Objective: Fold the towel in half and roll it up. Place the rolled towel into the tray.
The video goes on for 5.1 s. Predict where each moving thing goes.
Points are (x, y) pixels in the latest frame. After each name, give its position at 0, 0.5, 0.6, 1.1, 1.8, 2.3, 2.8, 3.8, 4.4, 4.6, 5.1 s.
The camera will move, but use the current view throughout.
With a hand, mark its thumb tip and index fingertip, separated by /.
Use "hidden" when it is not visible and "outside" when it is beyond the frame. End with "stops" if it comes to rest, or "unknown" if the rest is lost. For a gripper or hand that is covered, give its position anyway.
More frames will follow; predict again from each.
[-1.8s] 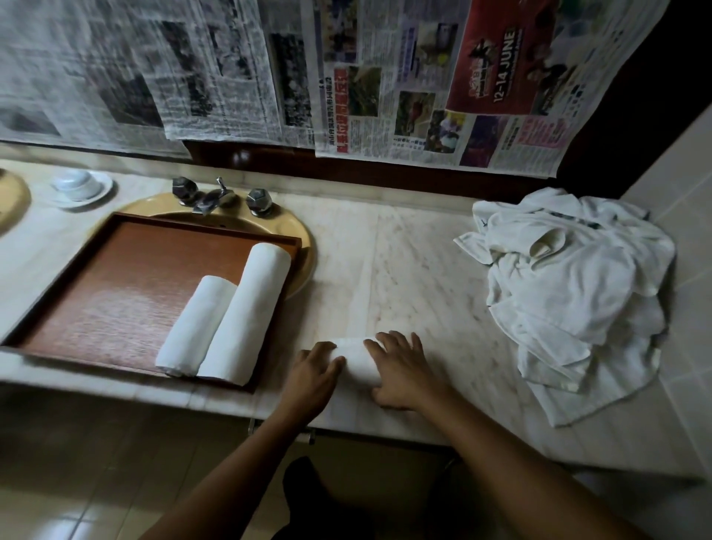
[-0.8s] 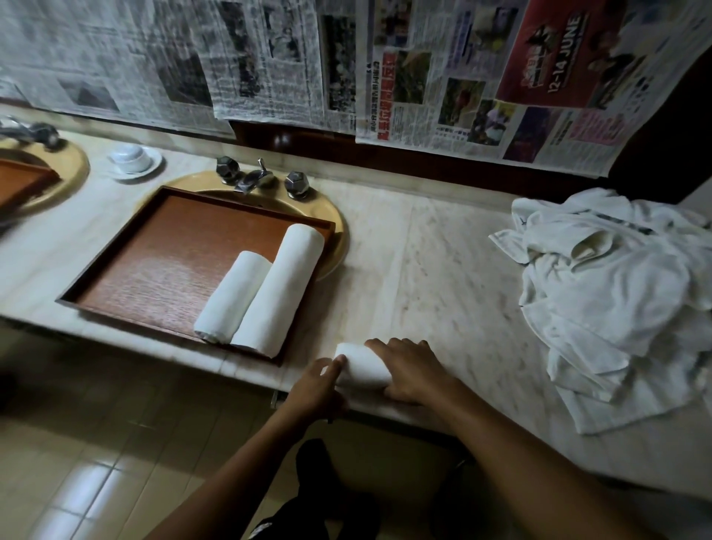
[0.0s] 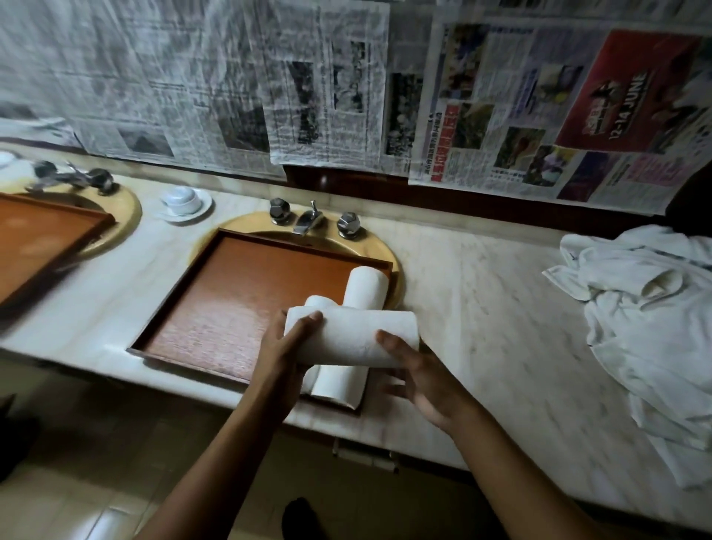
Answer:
white hand towel: (352, 336) (262, 309) (258, 313) (274, 340) (269, 333) stops
white hand towel: (671, 325) (671, 325) (671, 325) (671, 325) (671, 325) (671, 325) (671, 325) (671, 325) (711, 329) outside outside
left hand: (319, 318)/(313, 313) (226, 313)/(230, 310) (225, 315)/(229, 319) (239, 334)/(248, 322) (262, 336)/(260, 305) (265, 334)/(263, 307) (267, 332)/(262, 308) (543, 358)/(549, 348) (622, 326)/(635, 326) (666, 321)/(681, 320) outside
right hand: (377, 336)/(383, 321) (269, 284)/(289, 272) (256, 281)/(280, 268) (254, 285)/(290, 288) (325, 356)/(365, 331) (330, 354)/(366, 331) (373, 365)/(389, 355) (660, 410)/(664, 397) outside outside outside

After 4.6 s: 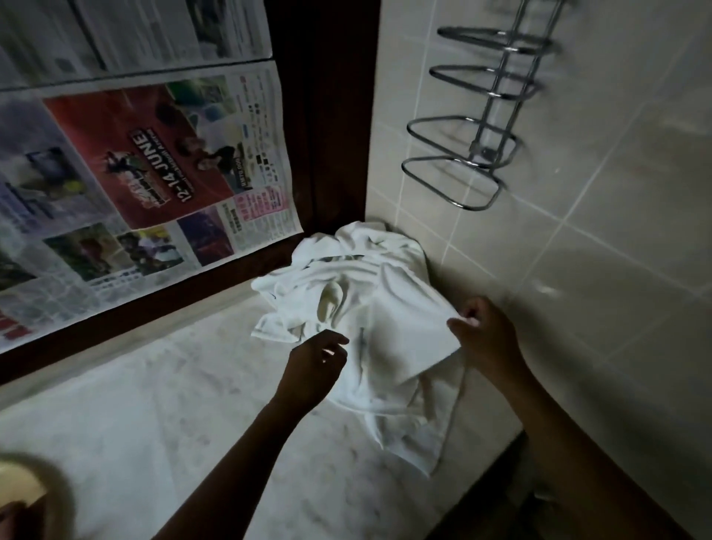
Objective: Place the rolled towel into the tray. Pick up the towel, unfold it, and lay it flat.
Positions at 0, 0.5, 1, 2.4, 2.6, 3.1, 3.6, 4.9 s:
white hand towel: (400, 325) (562, 362) (632, 392) outside outside outside outside outside
left hand: (340, 354)/(348, 347) (470, 298)/(458, 279) (622, 280)/(626, 292) outside outside outside outside outside
right hand: (453, 325)/(462, 325) (602, 287)/(591, 278) (628, 438)/(624, 353) outside outside outside outside outside

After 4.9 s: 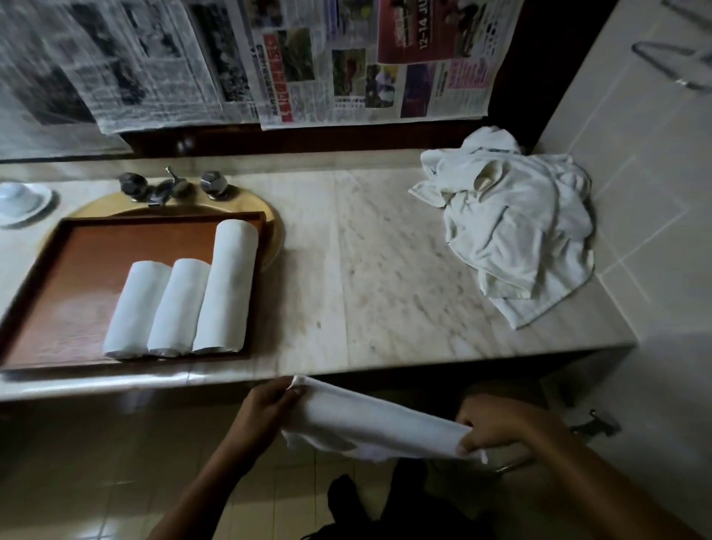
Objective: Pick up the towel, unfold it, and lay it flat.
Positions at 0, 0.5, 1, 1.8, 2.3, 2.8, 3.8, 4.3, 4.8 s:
white hand towel: (378, 429) (387, 338) (370, 266) (366, 252) (367, 251) (367, 262) (365, 282) (367, 281) (360, 285)
left hand: (303, 388)/(313, 396) (304, 271)/(303, 288) (298, 165)/(295, 178) (322, 190)/(314, 179) (345, 216)/(337, 197) (346, 263)/(337, 244) (339, 332)/(330, 304) (346, 317)/(334, 302) (409, 256)/(402, 243)
right hand: (458, 452)/(466, 441) (464, 277)/(468, 282) (428, 160)/(441, 172) (387, 190)/(393, 181) (377, 225)/(379, 206) (382, 271)/(381, 249) (394, 323)/(398, 297) (408, 288)/(404, 280) (412, 202)/(410, 190)

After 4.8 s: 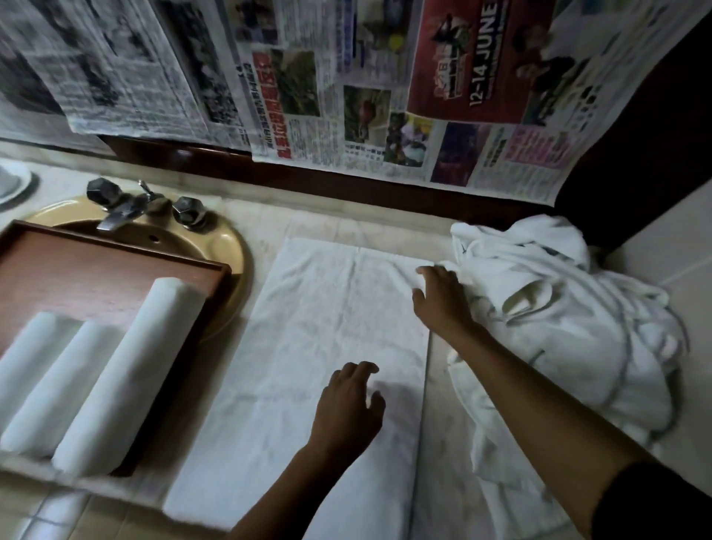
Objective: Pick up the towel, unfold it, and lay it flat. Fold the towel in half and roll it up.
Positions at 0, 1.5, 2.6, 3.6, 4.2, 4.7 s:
white hand towel: (317, 390) (309, 352) (290, 356) (296, 357) (293, 358) (290, 361)
left hand: (379, 389)/(378, 363) (274, 347)/(274, 354) (253, 336)/(245, 348) (244, 357)/(237, 369) (247, 358)/(239, 368) (226, 382)/(220, 399)
right hand: (417, 293)/(421, 274) (308, 234)/(318, 236) (298, 262)/(298, 257) (342, 248)/(351, 247) (289, 298)/(285, 278) (291, 293)/(285, 269)

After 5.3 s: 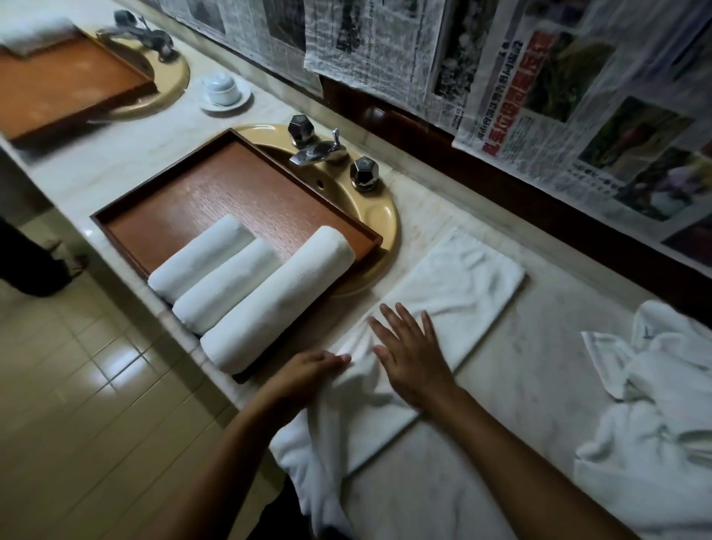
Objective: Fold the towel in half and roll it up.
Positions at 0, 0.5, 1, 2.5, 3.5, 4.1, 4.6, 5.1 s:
white hand towel: (392, 356) (384, 364) (389, 370) (374, 376) (397, 368) (407, 363) (409, 354) (420, 339)
left hand: (353, 357)/(338, 377) (306, 382)/(293, 398) (316, 398)/(305, 415) (288, 401)/(289, 391) (362, 335)/(351, 343) (393, 379)/(410, 344) (395, 378)/(409, 341) (395, 401)/(414, 364)
right hand: (379, 346)/(376, 320) (383, 349)/(378, 321) (356, 380)/(347, 357) (424, 388)/(450, 380) (466, 353)/(481, 350) (426, 294)/(437, 270) (427, 302)/(435, 283) (451, 273)/(457, 254)

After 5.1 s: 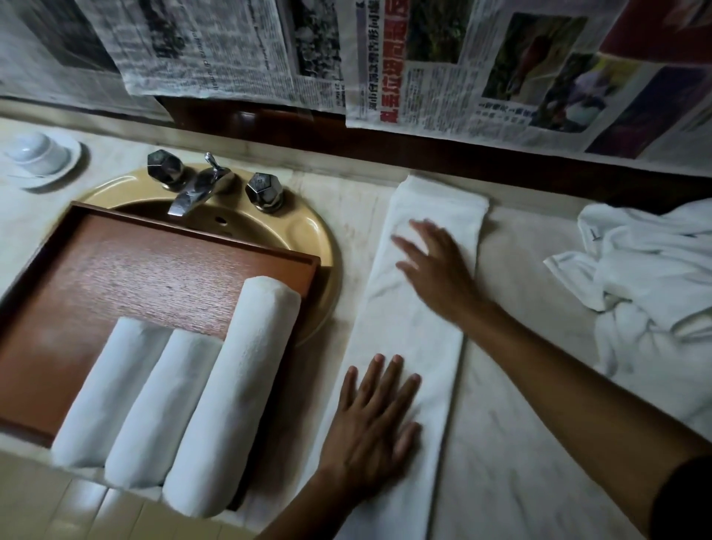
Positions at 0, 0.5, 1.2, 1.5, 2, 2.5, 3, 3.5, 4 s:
white hand towel: (406, 345) (405, 352) (413, 361) (413, 346) (409, 350) (404, 388) (408, 401) stops
left hand: (412, 425)/(413, 376) (428, 443)/(414, 374) (435, 479)/(423, 406) (436, 475)/(425, 405) (433, 473)/(423, 401) outside/(356, 506) outside/(344, 536) outside outside/(336, 538)
right hand: (404, 260)/(401, 238) (394, 276)/(388, 249) (391, 316)/(380, 283) (402, 239)/(403, 212) (465, 466)/(457, 435) outside outside outside outside

